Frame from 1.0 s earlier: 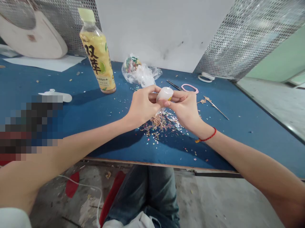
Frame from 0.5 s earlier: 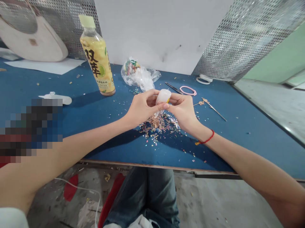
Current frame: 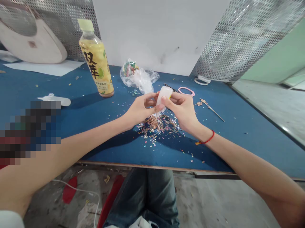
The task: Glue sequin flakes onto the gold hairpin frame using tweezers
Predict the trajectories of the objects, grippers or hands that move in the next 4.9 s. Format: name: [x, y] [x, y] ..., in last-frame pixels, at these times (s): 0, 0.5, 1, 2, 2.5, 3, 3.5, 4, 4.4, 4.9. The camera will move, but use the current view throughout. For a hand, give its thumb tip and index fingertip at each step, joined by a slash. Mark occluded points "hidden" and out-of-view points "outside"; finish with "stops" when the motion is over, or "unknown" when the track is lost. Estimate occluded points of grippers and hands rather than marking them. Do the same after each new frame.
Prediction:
left hand: [167, 108]/[165, 97] [166, 103]/[170, 98] [167, 99]/[168, 98] [169, 107]/[166, 102] [169, 107]/[165, 100] [171, 107]/[166, 100] [171, 108]/[165, 100] [154, 97]/[153, 103] [144, 119]/[142, 120] [142, 123]/[140, 125]
right hand: [163, 96]/[158, 99] [167, 96]/[156, 93] [160, 99]/[157, 97] [156, 104]/[155, 101] [156, 103]/[158, 101] [155, 103]/[156, 97] [155, 105]/[155, 100] [160, 100]/[159, 100] [160, 100]/[158, 100] [160, 102]/[157, 102]

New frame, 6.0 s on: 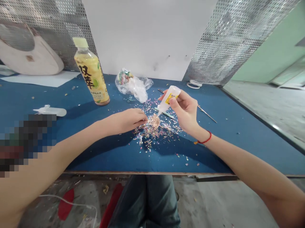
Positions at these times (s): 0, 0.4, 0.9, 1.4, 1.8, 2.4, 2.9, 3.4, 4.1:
gold hairpin frame with leaf-shaped head: [155, 122] [156, 115] [156, 117] [157, 119] [157, 119] [157, 120] [157, 120] [157, 119] [157, 117]
right hand: [169, 99]/[165, 95] [173, 102]/[169, 94] [172, 109]/[169, 97] [171, 110]/[169, 96] [169, 110]/[167, 96] [169, 108]/[167, 96] [167, 111]/[166, 98] [169, 108]/[167, 96] [169, 108]/[167, 96]

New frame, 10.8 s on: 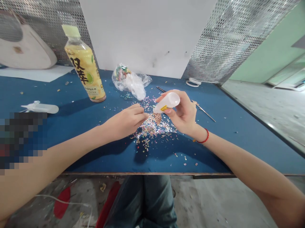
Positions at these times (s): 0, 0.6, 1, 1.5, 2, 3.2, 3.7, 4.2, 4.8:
small white glue bottle with yellow label: [167, 103] [170, 99] [169, 100] [168, 102] [171, 97] [175, 86] [175, 93] stops
gold hairpin frame with leaf-shaped head: [158, 118] [158, 117] [158, 118] [158, 118] [157, 115] [154, 109] [147, 101] [147, 100] [147, 103]
mint green tweezers: [166, 113] [166, 113] [166, 113] [166, 113] [166, 113] [166, 113] [166, 113] [166, 113] [168, 91]
left hand: [146, 118]/[146, 121] [146, 118]/[147, 120] [146, 118]/[147, 120] [146, 118]/[147, 120] [146, 117]/[146, 120] [144, 110]/[145, 109] [135, 102]/[138, 105] [134, 102]/[137, 105] [136, 105]/[139, 108]
right hand: [165, 111]/[163, 97] [169, 107]/[167, 93] [167, 109]/[165, 95] [166, 110]/[164, 95] [168, 104]/[168, 91] [172, 86]/[167, 90] [170, 100]/[172, 96] [164, 101]/[172, 100] [162, 97]/[166, 102]

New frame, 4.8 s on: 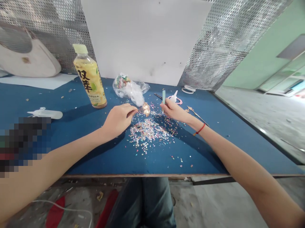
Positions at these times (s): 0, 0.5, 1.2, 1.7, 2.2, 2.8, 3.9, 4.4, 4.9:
gold hairpin frame with leaf-shaped head: [146, 110] [146, 113] [146, 114] [146, 114] [146, 114] [147, 114] [152, 135] [152, 136] [152, 137]
mint green tweezers: [163, 100] [156, 101] [155, 103] [154, 102] [155, 102] [159, 99] [163, 122] [161, 124] [159, 125]
left hand: [135, 111]/[138, 114] [135, 114]/[138, 117] [136, 115]/[138, 118] [136, 115]/[138, 118] [136, 115]/[138, 118] [136, 115]/[138, 118] [138, 124]/[144, 132] [137, 127]/[143, 135] [137, 128]/[143, 135]
right hand: [159, 104]/[163, 108] [155, 104]/[156, 106] [154, 105]/[154, 107] [153, 105]/[154, 106] [153, 105]/[154, 107] [155, 102]/[157, 104] [160, 128]/[159, 131] [157, 130]/[157, 133] [156, 131]/[156, 134]

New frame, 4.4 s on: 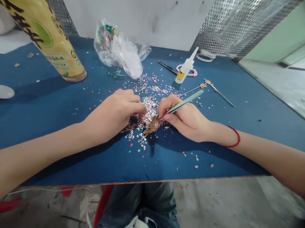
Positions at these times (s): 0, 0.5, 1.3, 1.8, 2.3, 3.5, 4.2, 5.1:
gold hairpin frame with leaf-shaped head: [153, 125] [153, 126] [153, 126] [153, 126] [153, 127] [147, 91] [147, 83] [147, 83]
mint green tweezers: [182, 103] [178, 105] [181, 101] [178, 105] [177, 106] [198, 70] [177, 94] [173, 99]
left hand: [129, 110]/[139, 121] [129, 111]/[139, 122] [129, 109]/[139, 120] [131, 109]/[139, 120] [132, 108]/[140, 120] [135, 96]/[136, 101] [153, 101]/[145, 107] [134, 105]/[137, 111]
right hand: [161, 115]/[161, 120] [160, 116]/[160, 121] [161, 114]/[161, 119] [159, 115]/[161, 120] [158, 115]/[159, 121] [183, 71]/[180, 80] [154, 94]/[162, 102] [154, 97]/[159, 104]

